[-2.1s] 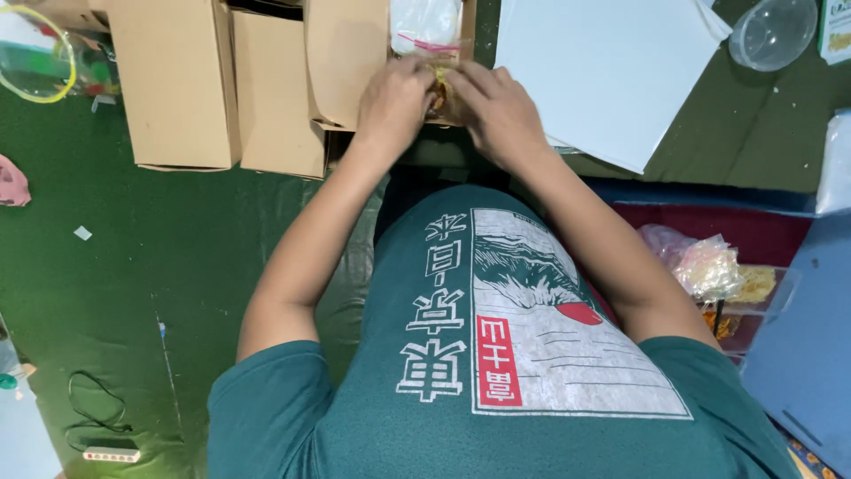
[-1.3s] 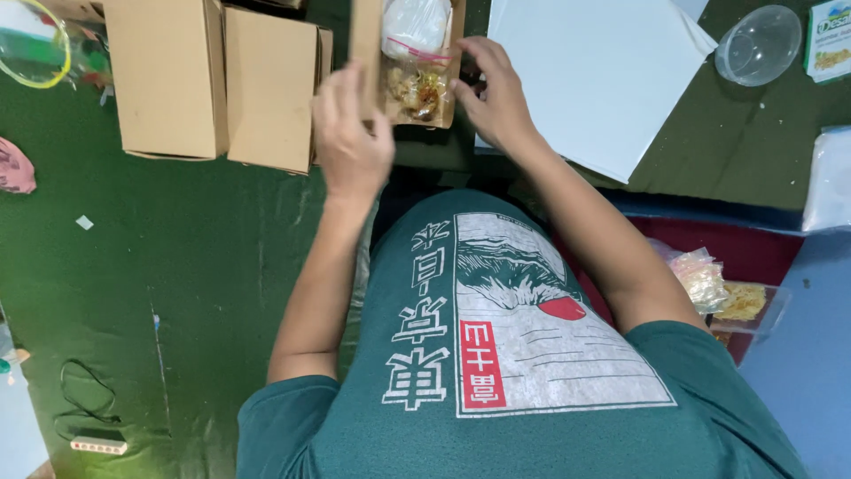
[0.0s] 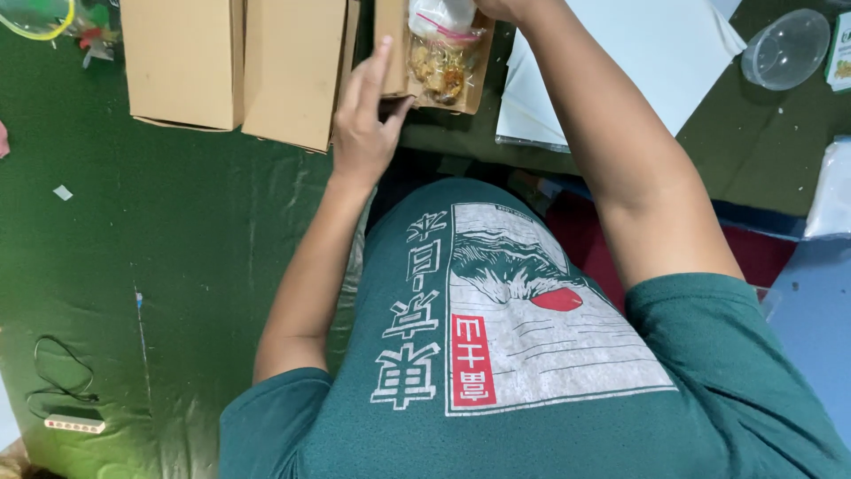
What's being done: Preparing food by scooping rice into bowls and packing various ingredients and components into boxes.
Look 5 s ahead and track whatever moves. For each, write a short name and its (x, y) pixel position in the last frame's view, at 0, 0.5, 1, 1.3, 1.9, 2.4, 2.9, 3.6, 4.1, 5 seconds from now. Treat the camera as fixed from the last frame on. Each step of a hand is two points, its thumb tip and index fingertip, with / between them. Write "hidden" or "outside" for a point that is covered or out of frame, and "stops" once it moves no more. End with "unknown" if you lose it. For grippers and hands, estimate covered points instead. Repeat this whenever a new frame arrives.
left hand: (410, 98)/(385, 48) (397, 100)/(453, 73) (414, 109)/(458, 82) (450, 120)/(459, 86) (454, 129)/(461, 88) (462, 114)/(467, 89) (437, 134)/(468, 85) (433, 124)/(463, 89) (437, 119)/(465, 84) (447, 127)/(463, 85)

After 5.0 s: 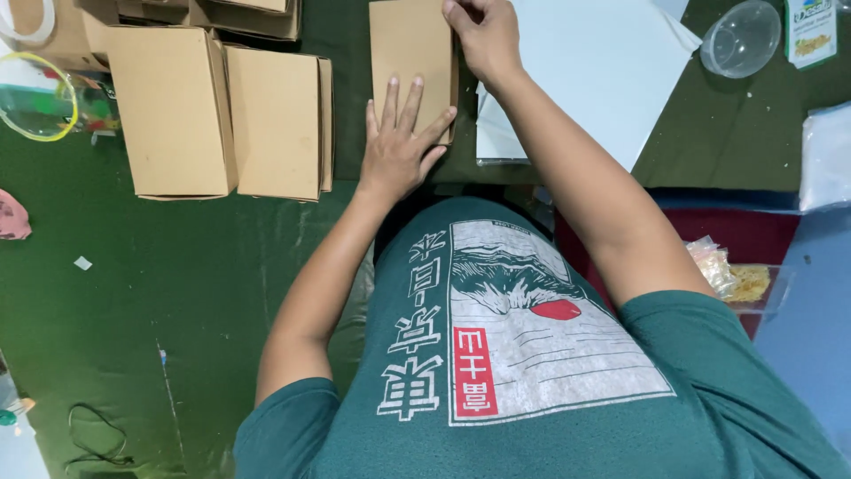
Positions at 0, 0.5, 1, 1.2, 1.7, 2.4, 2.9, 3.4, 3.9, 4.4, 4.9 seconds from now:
left hand: (445, 148)/(455, 107) (457, 144)/(438, 84) (464, 76)/(462, 30) (469, 56)/(469, 38) (465, 65)/(474, 34) (462, 68)/(470, 40) (471, 90)/(465, 37) (426, 115)/(423, 69) (443, 137)/(422, 99) (425, 137)/(418, 113) (406, 139)/(399, 124)
right hand: (446, 3)/(440, 12) (451, 11)/(448, 8) (466, 71)/(470, 53) (469, 65)/(466, 47) (477, 54)/(470, 50) (470, 59)/(465, 48) (472, 54)/(466, 45) (453, 67)/(464, 31) (435, 95)/(443, 68) (449, 113)/(453, 89) (440, 132)/(454, 99)

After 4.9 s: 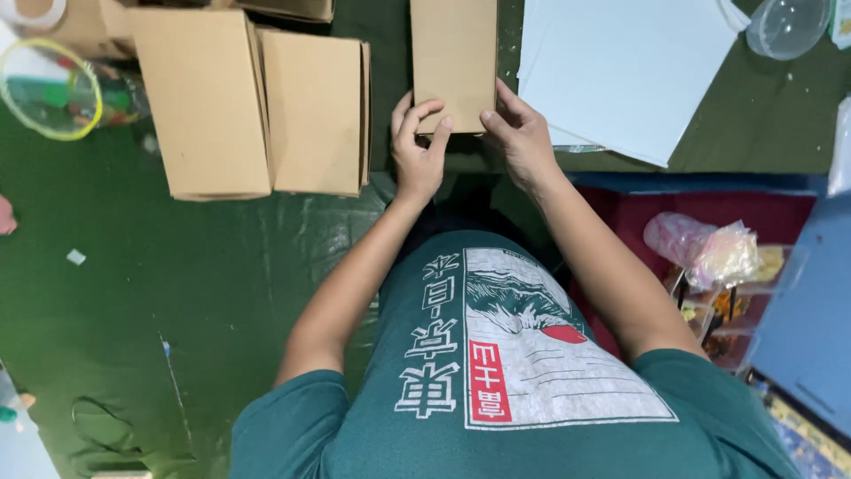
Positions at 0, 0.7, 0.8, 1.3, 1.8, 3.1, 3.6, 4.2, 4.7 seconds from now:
brown cardboard meal box: (453, 56) (483, 101) (477, 103) (327, 101) (314, 99) stops
translucent white wrapping sheet: (625, 67) (625, 67) (625, 67) (625, 67) (625, 67) (615, 56) (626, 41) (689, 71) (689, 71)
left hand: (446, 121)/(438, 106) (356, 173)/(335, 160) (303, 162)/(255, 148) (289, 177)/(242, 146) (335, 203)/(299, 160) outside outside (723, 158)/(734, 156) (720, 150)/(727, 149)
right hand: (482, 114)/(493, 77) (508, 159)/(518, 104) (502, 166)/(515, 106) (374, 167)/(387, 109) (390, 180)/(392, 146) (629, 291)/(626, 284) (615, 262)/(616, 256) (615, 308)/(619, 305) (629, 364)/(640, 359)

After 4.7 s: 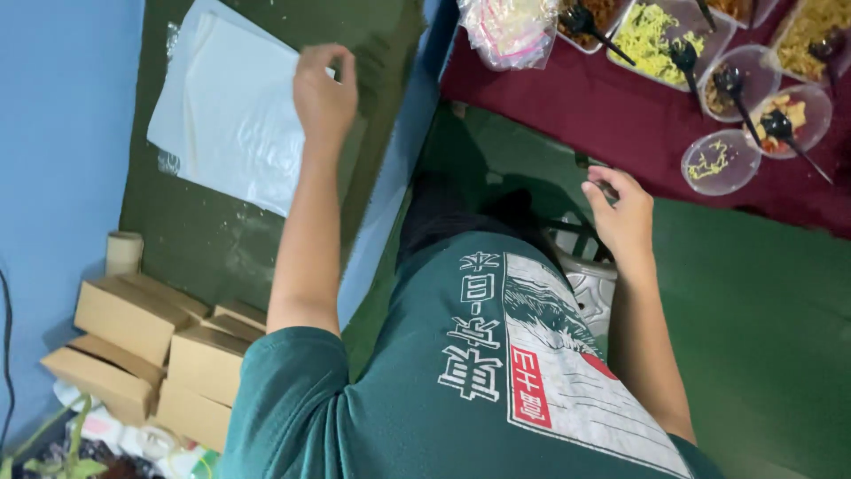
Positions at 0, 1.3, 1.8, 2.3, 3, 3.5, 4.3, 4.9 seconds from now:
clear round plastic cup: hidden (603, 37) (825, 125) outside outside outside outside outside
left hand: (345, 56)/(344, 51) (606, 94)/outside (814, 173)/outside outside outside outside outside outside
right hand: (587, 185)/(590, 168) (684, 112)/(701, 90) outside outside outside outside outside outside

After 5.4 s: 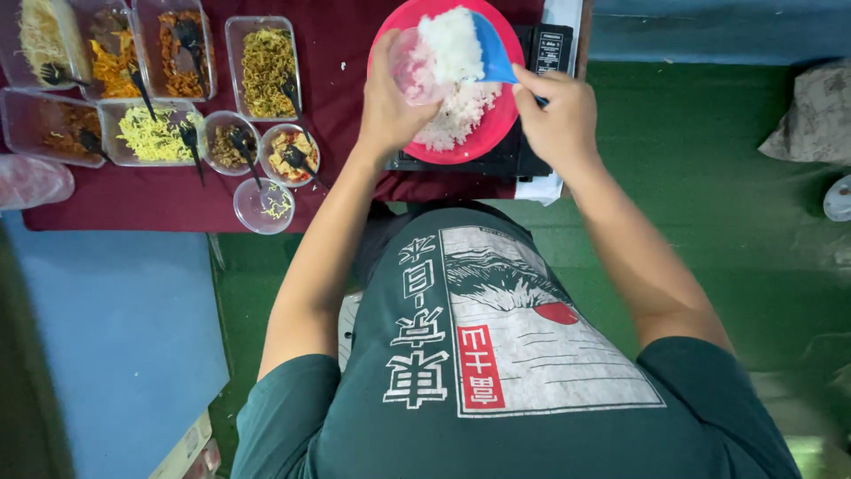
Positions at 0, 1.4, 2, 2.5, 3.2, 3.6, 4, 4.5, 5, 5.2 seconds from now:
clear round plastic cup: (422, 67) (362, 80) (378, 82) (401, 54) (414, 71) (417, 69) (415, 62) (417, 68) (411, 11) (413, 3)
blue plastic rice paddle: (491, 53) (460, 91) (460, 82) (439, 19) (435, 73) (444, 66) (441, 48) (445, 56) (432, 32) (435, 12)
left hand: (442, 96)/(396, 30) (388, 104)/(333, 52) (398, 111)/(354, 51) (429, 97)/(382, 11) (376, 47)/(411, 23) (372, 34)/(420, 28) (372, 25)/(437, 28) (381, 33)/(428, 43) outside outside
right hand: (517, 87)/(513, 68) (489, 117)/(483, 95) (491, 103)/(489, 90) (510, 64)/(479, 45) (493, 93)/(480, 77) (499, 82)/(486, 71) (499, 67)/(485, 55) (502, 91)/(483, 70) (497, 68)/(477, 49) (500, 52)/(482, 40)

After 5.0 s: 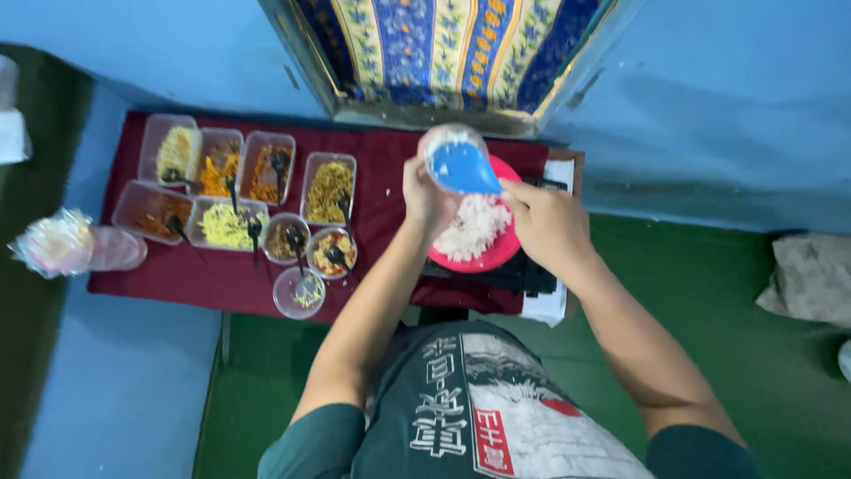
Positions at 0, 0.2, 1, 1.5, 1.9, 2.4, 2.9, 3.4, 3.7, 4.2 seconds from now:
clear round plastic cup: (452, 158) (455, 154) (449, 172) (451, 177) (452, 190) (454, 193) (457, 196) (450, 203) (453, 204) (449, 187)
blue plastic rice paddle: (468, 170) (472, 159) (467, 175) (468, 175) (473, 181) (467, 201) (470, 206) (482, 181) (480, 188) (481, 189)
left hand: (420, 147)/(441, 134) (420, 134)/(445, 124) (420, 148)/(468, 152) (428, 163)/(470, 167) (432, 165)/(477, 175) (432, 166)/(471, 175) (440, 167)/(478, 187) (439, 173)/(476, 190) (442, 177)/(477, 194) (424, 171)/(463, 176)
right hand: (512, 197)/(499, 184) (515, 186)/(503, 178) (508, 194)/(501, 183) (511, 196)/(504, 182) (514, 203)/(507, 190) (508, 211)/(502, 204) (521, 206)/(505, 206) (515, 195)/(511, 187) (515, 198)/(510, 194) (523, 207)/(517, 193)

